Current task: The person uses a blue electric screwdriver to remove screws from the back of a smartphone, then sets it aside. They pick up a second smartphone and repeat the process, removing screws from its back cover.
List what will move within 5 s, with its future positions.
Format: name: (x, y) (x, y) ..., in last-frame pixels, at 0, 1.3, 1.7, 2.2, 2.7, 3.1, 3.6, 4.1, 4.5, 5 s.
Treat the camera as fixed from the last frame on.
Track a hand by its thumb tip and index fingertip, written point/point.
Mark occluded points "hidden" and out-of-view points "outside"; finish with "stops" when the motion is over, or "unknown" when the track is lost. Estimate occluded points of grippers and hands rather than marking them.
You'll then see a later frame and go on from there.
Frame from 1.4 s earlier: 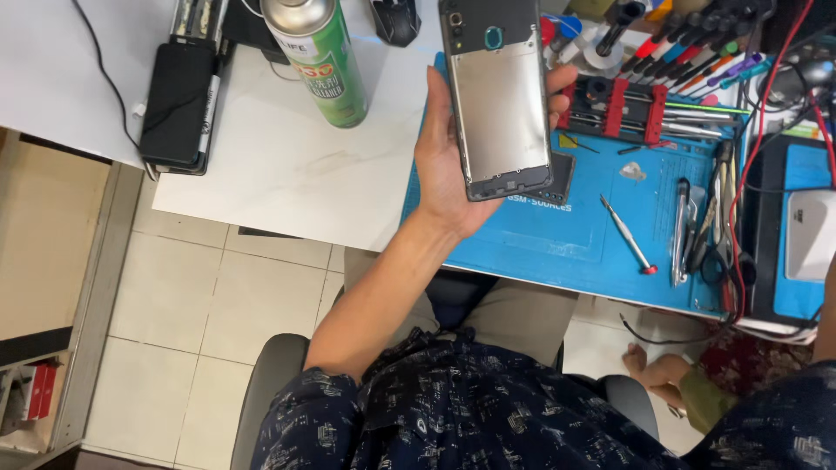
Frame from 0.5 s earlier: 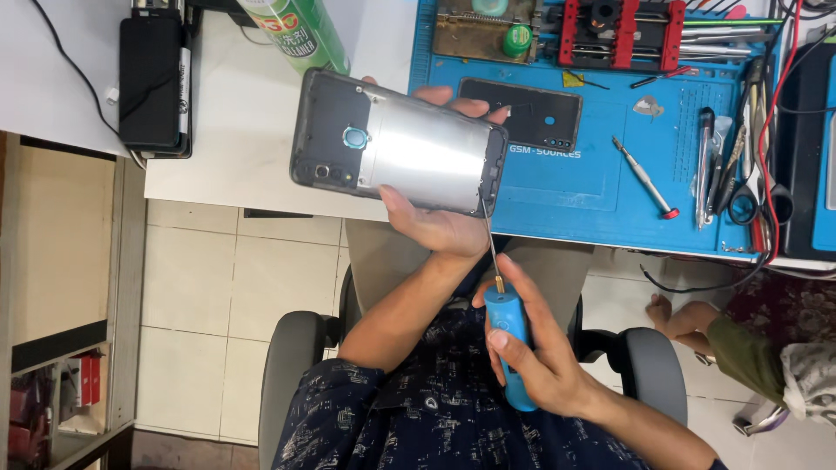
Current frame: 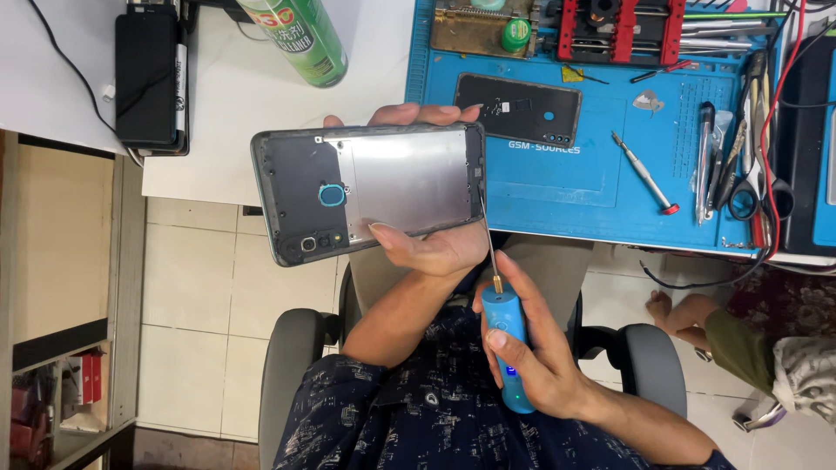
smartphone with exposed metal back: (371, 189) (384, 216) (385, 216) (423, 115) (451, 127) (469, 136) (470, 148) (461, 153) (441, 155) (446, 162)
blue electric screwdriver: (507, 339) (510, 330) (516, 323) (564, 299) (567, 300) (570, 304) (569, 304) (572, 304) (568, 307) (561, 307)
left hand: (376, 234)/(335, 132) (388, 267)/(344, 158) (381, 261)/(359, 153) (462, 133)/(458, 104) (484, 139)/(487, 119) (496, 148)/(511, 138) (498, 161)/(515, 154) (488, 159)/(501, 148) (470, 167)/(486, 157) (475, 171)/(480, 160)
right hand: (498, 340)/(503, 263) (503, 326)/(512, 251) (506, 320)/(515, 243) (552, 328)/(544, 256) (558, 326)/(548, 259) (561, 330)/(550, 261) (559, 331)/(548, 260) (562, 330)/(554, 261) (558, 335)/(557, 268) (550, 333)/(548, 266)

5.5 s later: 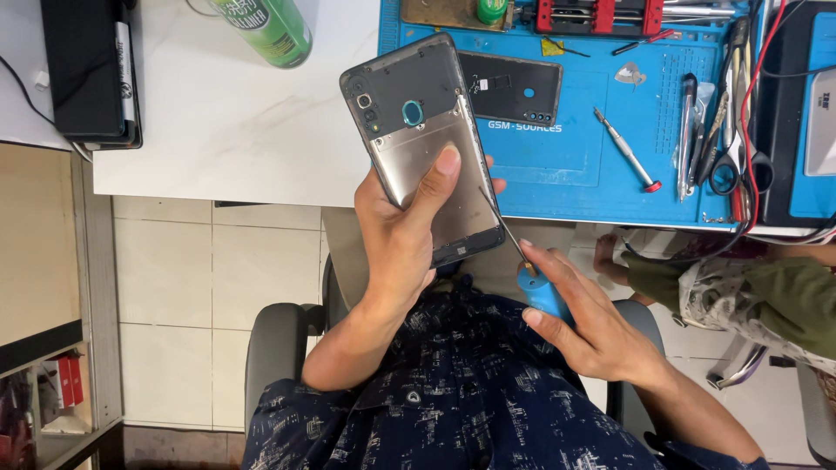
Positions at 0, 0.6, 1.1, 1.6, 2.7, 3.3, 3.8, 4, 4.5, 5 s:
smartphone with exposed metal back: (423, 151) (433, 154) (435, 156) (452, 157) (432, 168) (425, 179) (426, 191) (420, 176) (428, 187) (439, 191)
blue electric screwdriver: (542, 294) (541, 298) (546, 294) (552, 305) (548, 297) (536, 291) (534, 293) (550, 311) (540, 294) (549, 295)
left hand: (453, 159)/(463, 149) (464, 169)/(473, 152) (466, 169)/(477, 157) (478, 174)/(488, 157) (458, 184)/(475, 170) (469, 206)/(471, 188) (473, 213)/(477, 183) (453, 193)/(459, 163) (463, 207)/(471, 178) (476, 213)/(486, 186)
right hand: (533, 322)/(528, 253) (532, 326)/(524, 259) (535, 322)/(530, 254) (543, 333)/(530, 264) (537, 323)/(530, 253) (524, 316)/(521, 248) (523, 319)/(523, 249) (539, 340)/(542, 267) (529, 323)/(525, 254) (536, 324)/(531, 255)

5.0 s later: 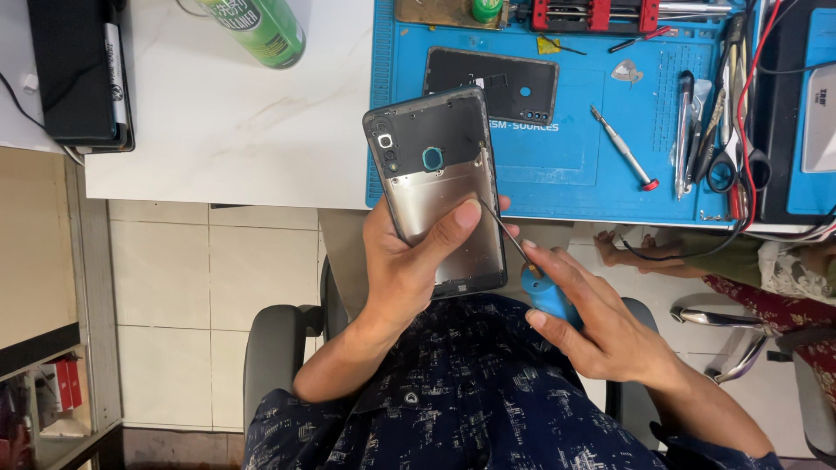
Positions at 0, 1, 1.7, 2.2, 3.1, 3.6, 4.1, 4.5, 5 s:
smartphone with exposed metal back: (438, 193) (428, 195) (438, 204) (444, 209) (443, 214) (449, 218) stops
blue electric screwdriver: (549, 296) (542, 292) (542, 298) (550, 295) (552, 289) (558, 286) (558, 284) (563, 282) (558, 290)
left hand: (475, 216)/(485, 187) (469, 221)/(478, 197) (478, 230)/(486, 195) (484, 234)/(494, 204) (483, 239)/(497, 213) (490, 243)/(514, 227) (493, 250)/(519, 236) (495, 256)/(517, 227) (487, 245)/(507, 219)
right hand: (536, 325)/(530, 256) (532, 321)/(527, 250) (528, 318)/(527, 247) (540, 324)/(535, 252) (541, 320)/(536, 247) (545, 318)/(537, 245) (547, 317)/(542, 247) (551, 314)/(547, 240) (548, 320)/(541, 248)

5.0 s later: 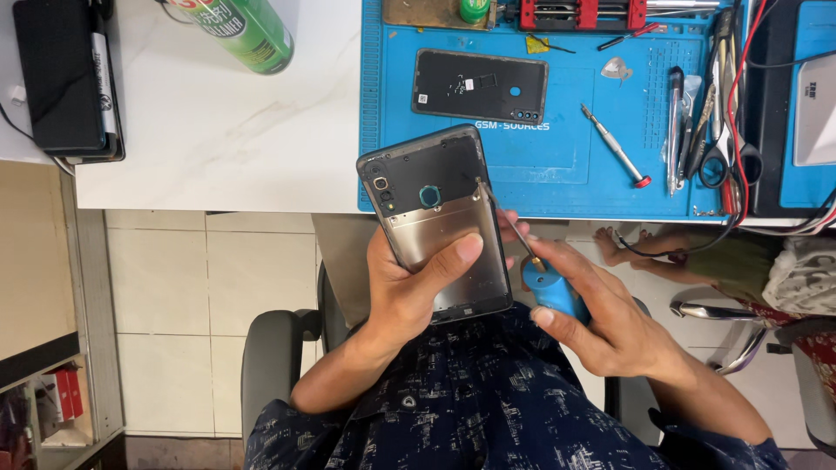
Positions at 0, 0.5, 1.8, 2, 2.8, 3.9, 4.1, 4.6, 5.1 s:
smartphone with exposed metal back: (438, 225) (434, 228) (436, 250) (441, 252) (429, 300) (434, 319) stops
blue electric screwdriver: (551, 290) (543, 287) (571, 284) (571, 281) (584, 306) (602, 318) (598, 318) (591, 320) (584, 313)
left hand: (476, 248)/(495, 221) (475, 252)/(493, 225) (471, 277)/(484, 237) (475, 280)/(474, 227) (447, 324)/(446, 262) (445, 346)/(452, 281) stops
right hand: (542, 320)/(533, 248) (533, 319)/(526, 248) (560, 315)/(547, 241) (561, 312)/(546, 236) (576, 335)/(534, 274) (590, 349)/(547, 287) (585, 347)/(541, 286) (577, 347)/(536, 286) (572, 341)/(531, 280)

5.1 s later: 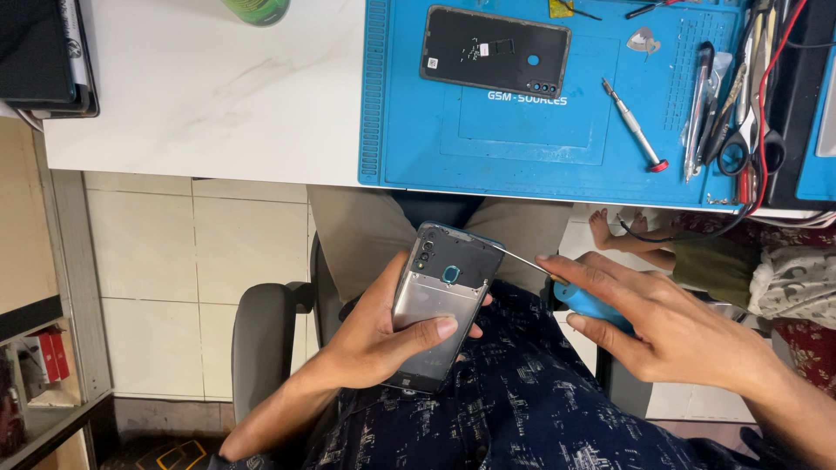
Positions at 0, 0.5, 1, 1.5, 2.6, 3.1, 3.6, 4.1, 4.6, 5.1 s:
smartphone with exposed metal back: (440, 305) (443, 307) (442, 307) (448, 309) (435, 300) (428, 297) (433, 294) (438, 303) (411, 249) (280, 153)
blue electric screwdriver: (592, 302) (578, 299) (579, 300) (586, 313) (605, 284) (587, 323) (571, 326) (594, 286) (545, 231) (489, 309)
left hand: (452, 334)/(459, 264) (453, 335)/(463, 275) (452, 335)/(461, 279) (457, 338)/(468, 281) (443, 326)/(450, 266) (440, 324)/(445, 265) (447, 320)/(453, 265) (447, 333)/(458, 274) (227, 312)/(395, 217) (245, 198)/(351, 129)
right hand: (577, 329)/(538, 265) (565, 327)/(523, 262) (565, 327)/(524, 261) (574, 340)/(534, 272) (590, 310)/(571, 236) (575, 348)/(546, 280) (557, 348)/(532, 286) (577, 313)/(569, 247) (513, 205)/(534, 165) (475, 318)/(475, 243)

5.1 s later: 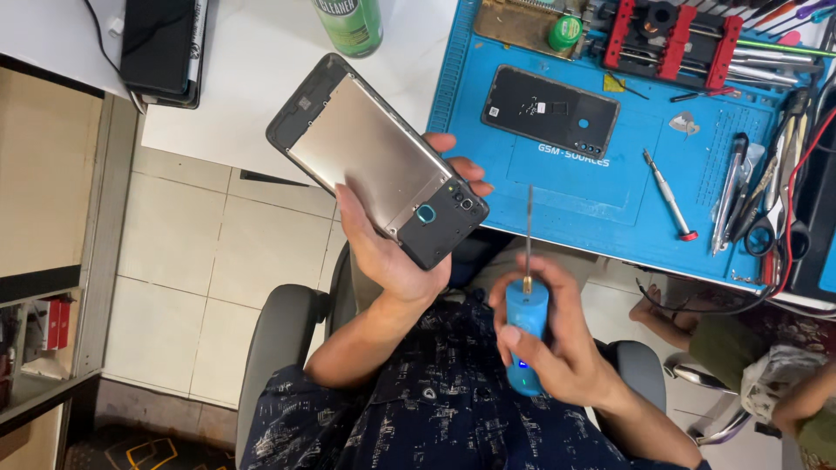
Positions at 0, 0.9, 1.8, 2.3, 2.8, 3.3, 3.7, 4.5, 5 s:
smartphone with exposed metal back: (376, 161) (396, 164) (429, 154) (438, 162) (452, 187) (454, 206) (456, 210) (459, 216) (462, 222)
blue electric screwdriver: (526, 333) (529, 348) (537, 343) (536, 344) (537, 344) (535, 349) (537, 352) (548, 351) (549, 347)
left hand: (340, 193)/(437, 151) (368, 203)/(459, 163) (402, 168)/(488, 158) (412, 174)/(498, 177) (433, 196)/(503, 197) (439, 214)/(504, 213) (441, 215)/(507, 218) (450, 227)/(502, 215) (451, 233)/(504, 221)
right hand: (511, 339)/(521, 270) (512, 352)/(513, 279) (522, 363)/(520, 292) (519, 364)/(517, 295) (522, 363)/(519, 296) (520, 370)/(517, 304) (520, 373)/(519, 308) (533, 372)/(526, 304) (533, 369)/(528, 306)

